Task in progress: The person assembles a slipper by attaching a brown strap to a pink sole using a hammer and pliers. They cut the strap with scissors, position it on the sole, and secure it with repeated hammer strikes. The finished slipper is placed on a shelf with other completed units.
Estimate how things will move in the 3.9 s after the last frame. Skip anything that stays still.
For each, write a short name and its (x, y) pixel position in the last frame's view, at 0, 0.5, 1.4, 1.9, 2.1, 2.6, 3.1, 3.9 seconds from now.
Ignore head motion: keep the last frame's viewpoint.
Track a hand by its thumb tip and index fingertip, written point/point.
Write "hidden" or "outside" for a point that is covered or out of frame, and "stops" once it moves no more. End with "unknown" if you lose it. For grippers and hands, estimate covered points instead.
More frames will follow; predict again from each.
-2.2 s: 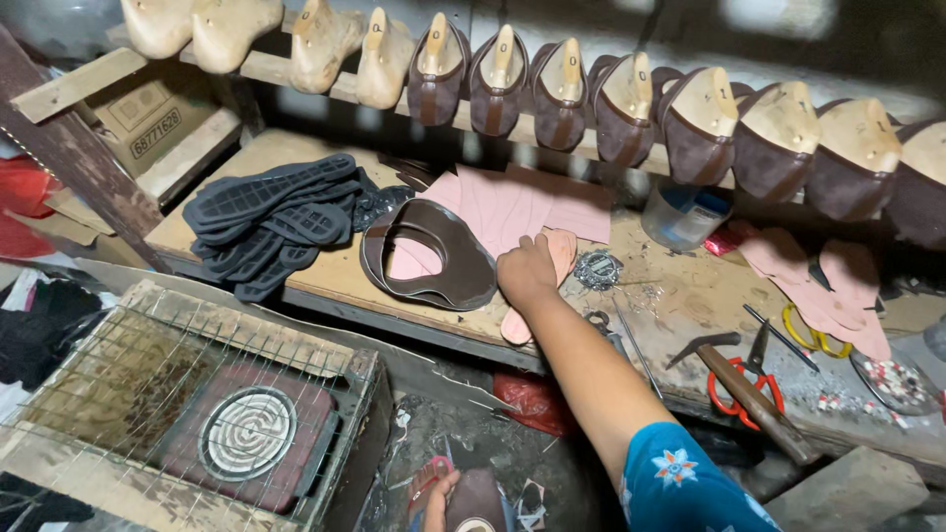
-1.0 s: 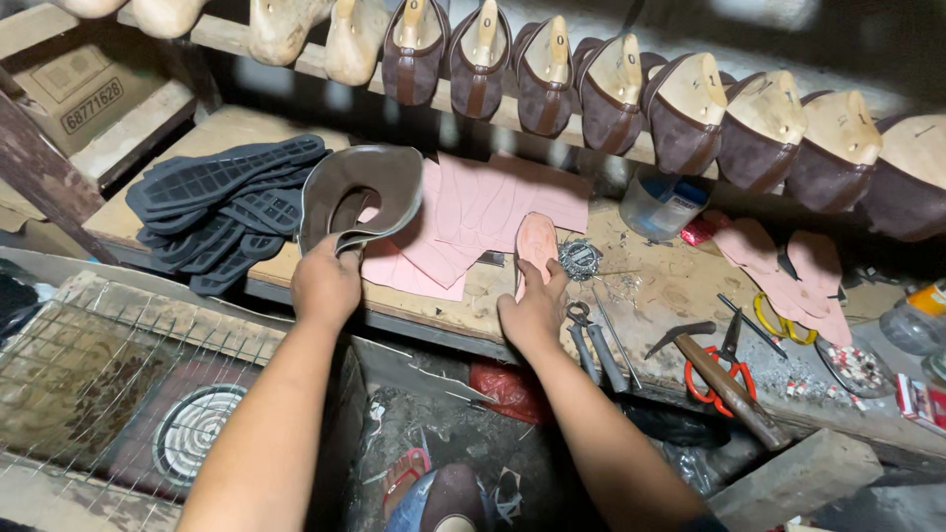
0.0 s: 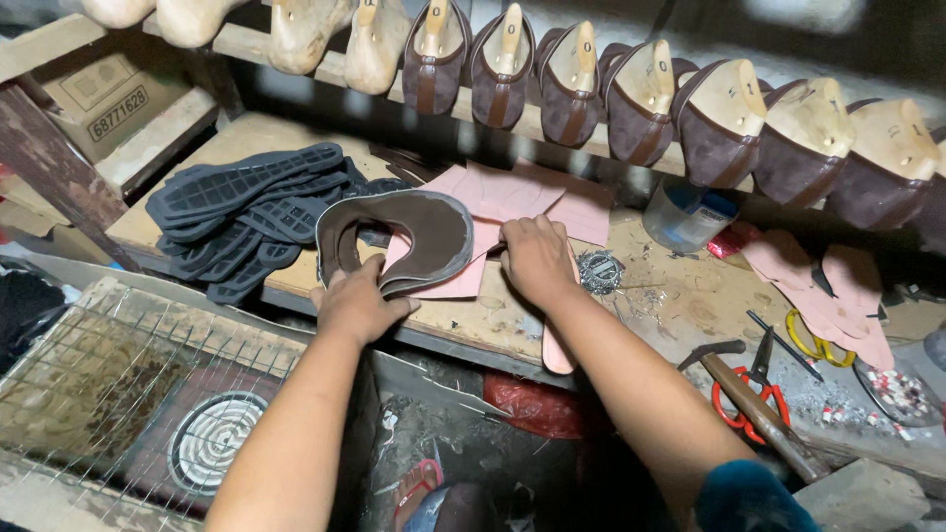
stack of brown leather uppers: (396, 239) (400, 235) (414, 260) stops
stack of pink insoles: (559, 303) (559, 303) (559, 303) (559, 303) (543, 309) (550, 308) (650, 346) (683, 343)
brown leather strap: (495, 248) (479, 307) (544, 450) outside (487, 489) (490, 455) (635, 440) (465, 183)
brown leather strap: hidden (501, 286) (510, 321) (485, 313) (489, 287) (451, 244) (676, 304) hidden
left hand: (419, 303)/(383, 251) (406, 298)/(392, 272) (490, 368)/(500, 374) (478, 335)/(489, 337) (486, 292)/(498, 297) (375, 243)/(395, 244) (344, 259)/(359, 257) (443, 277)/(451, 268)
right hand: (505, 248)/(503, 237) (568, 321)/(567, 304) (656, 517)/(644, 492) (647, 501)/(639, 472) (537, 412)/(563, 347) (570, 373)/(583, 350) (722, 397)/(741, 367) (673, 421)/(700, 394)

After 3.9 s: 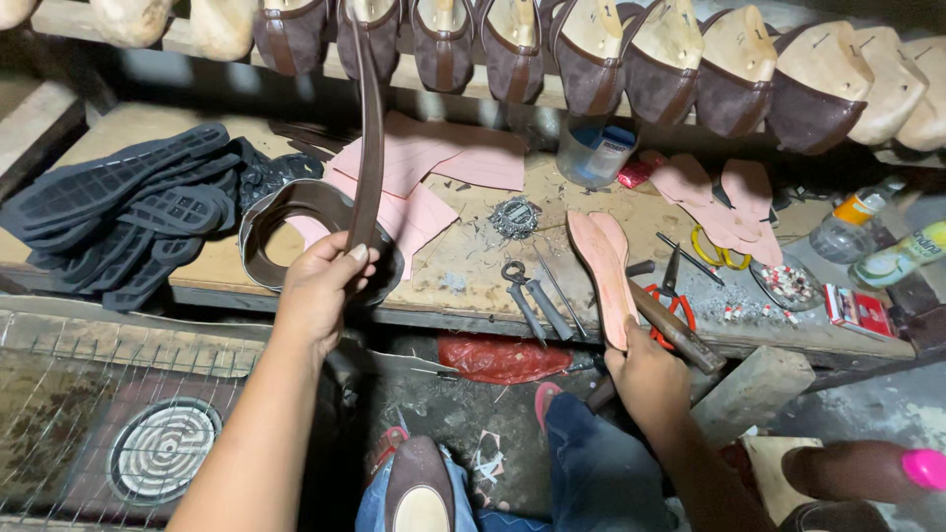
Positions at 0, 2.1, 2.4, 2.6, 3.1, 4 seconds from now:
brown leather strap: hidden hidden hidden hidden (373, 200) (369, 283)
brown leather strap: (368, 148) (382, 272) stops
bundle of brown straps: (306, 139) (322, 138) (317, 132) (341, 150) (342, 159) (431, 245)
right hand: (609, 347)/(630, 318) (348, 175)/(357, 147) (357, 164)/(367, 144) (384, 182)/(379, 155) (384, 183)/(386, 165) (487, 256)/(450, 229)

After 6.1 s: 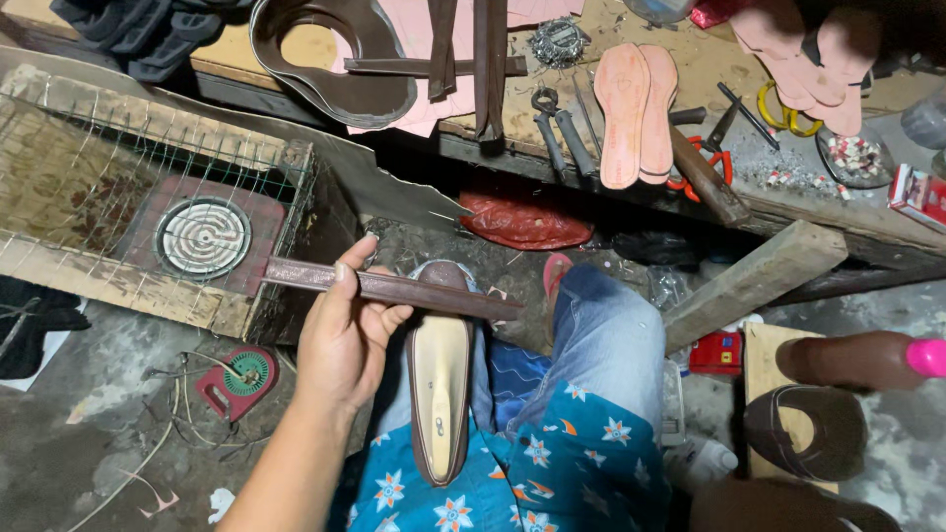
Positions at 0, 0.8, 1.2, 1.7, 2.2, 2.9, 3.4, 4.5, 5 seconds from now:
brown shoe on wooden last: (440, 377) (440, 377) (440, 377) (486, 366) (494, 367) (520, 315) (520, 303) (513, 332) (512, 333)
brown leather strap: (392, 290) (404, 311) (443, 341) (481, 361) (491, 366) (512, 352) (509, 324) (509, 307) (509, 313)
left hand: (339, 269)/(373, 241) (381, 296)/(399, 294) (391, 356)/(405, 369) (425, 350)/(444, 341) (442, 347)/(482, 349) (508, 351)/(500, 258) (492, 332)/(501, 253) (505, 367)/(508, 292) (512, 369)/(506, 301)
right hand: outside (481, 325)/(485, 336) (496, 355)/(494, 369) (539, 359)/(524, 373) (530, 371)/(515, 356) (517, 374)/(508, 346) (525, 333)/(531, 318) (528, 315)/(519, 298) (529, 320)/(520, 308)

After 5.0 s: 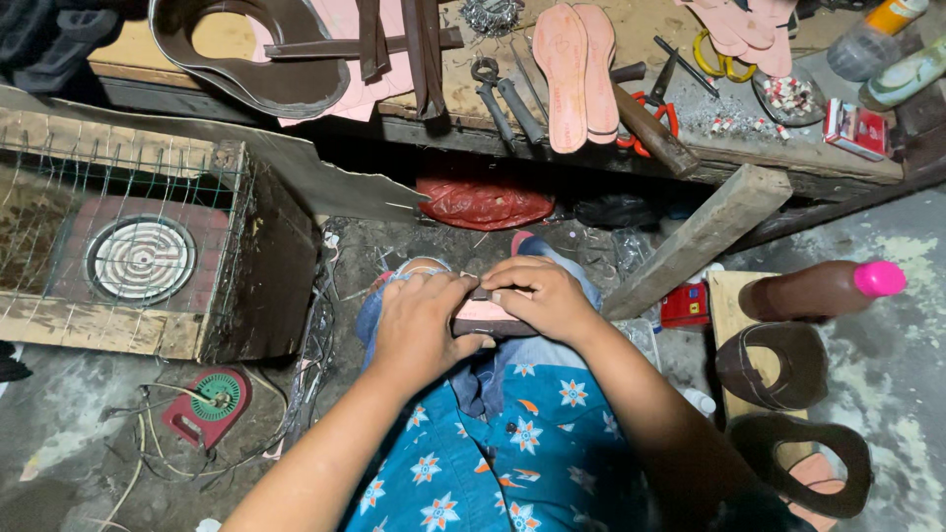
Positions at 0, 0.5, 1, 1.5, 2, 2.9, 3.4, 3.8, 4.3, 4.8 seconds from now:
brown leather strap: (479, 294) (481, 297) (481, 298) (477, 297) (479, 295) (479, 294) (474, 303) (479, 305) (476, 327) (476, 327)
left hand: (489, 349)/(474, 282) (485, 349)/(477, 287) (485, 347)/(476, 291) (481, 346)/(473, 289) (480, 346)/(474, 298) (482, 339)/(477, 327) (477, 324)/(471, 313) (470, 342)/(473, 277) stops
right hand: (500, 299)/(490, 288) (505, 302)/(490, 291) (515, 304)/(489, 292) (517, 312)/(485, 293) (514, 312)/(483, 294) (512, 316)/(482, 295) (485, 351)/(481, 296) (484, 336)/(482, 304) (496, 353)/(489, 345) (493, 342)/(493, 334)

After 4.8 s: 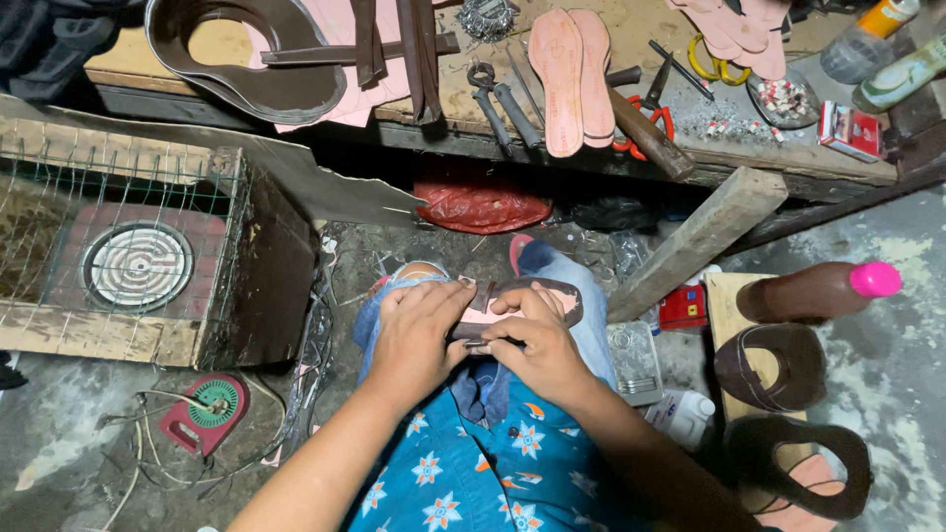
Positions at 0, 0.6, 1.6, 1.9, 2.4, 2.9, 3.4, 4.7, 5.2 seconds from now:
brown shoe on wooden last: (492, 310) (487, 295) (478, 300) (466, 292) (516, 319) (484, 326) stops
brown leather strap: (475, 331) (479, 294) (475, 291) (463, 283) (466, 316) (482, 302) stops
left hand: (470, 350)/(471, 289) (472, 303)/(471, 280) (431, 300)/(484, 314) (422, 296)/(473, 305) (472, 355)/(482, 295) (476, 355)/(473, 295) (480, 354)/(473, 303) stops
right hand: (491, 346)/(492, 337) (573, 308)/(599, 276) (495, 309)/(511, 245) (512, 307)/(501, 298) (564, 272)/(518, 281) (497, 322)/(494, 308) (499, 310)/(504, 300) (518, 312)/(499, 296) (518, 318)/(496, 307)

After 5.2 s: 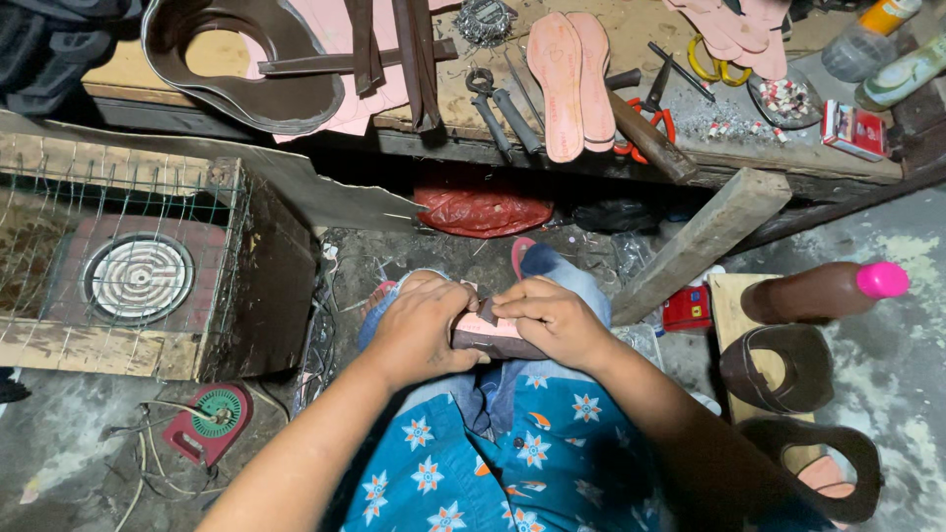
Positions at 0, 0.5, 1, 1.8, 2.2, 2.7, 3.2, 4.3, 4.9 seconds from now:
brown shoe on wooden last: (488, 330) (485, 329) (483, 335) (497, 355) stops
red-handled scissors: (649, 112) (649, 112) (649, 112) (649, 112) (649, 112) (638, 116) (642, 116) (525, 305) (547, 279)
wooden-handled hammer: (645, 133) (645, 133) (645, 133) (645, 133) (631, 130) (594, 144) stops
brown leather strap: (486, 310) (485, 311) (483, 313) (492, 306) (461, 286) (442, 294) (431, 261) (471, 304) (429, 224)
left hand: (478, 364)/(471, 308) (477, 363)/(470, 306) (474, 365)/(470, 320) (494, 370)/(481, 296) (441, 273)/(451, 281) (429, 290)/(444, 286) (416, 256)/(432, 251) (464, 268)/(477, 284) (357, 224)/(381, 214)
right hand: (521, 323)/(499, 313) (522, 326)/(491, 313) (522, 334)/(489, 313) (495, 320)/(489, 308) (634, 167)/(651, 139) (620, 132)/(630, 132) (625, 137)/(665, 114) (522, 343)/(517, 311) (519, 311)/(520, 294)

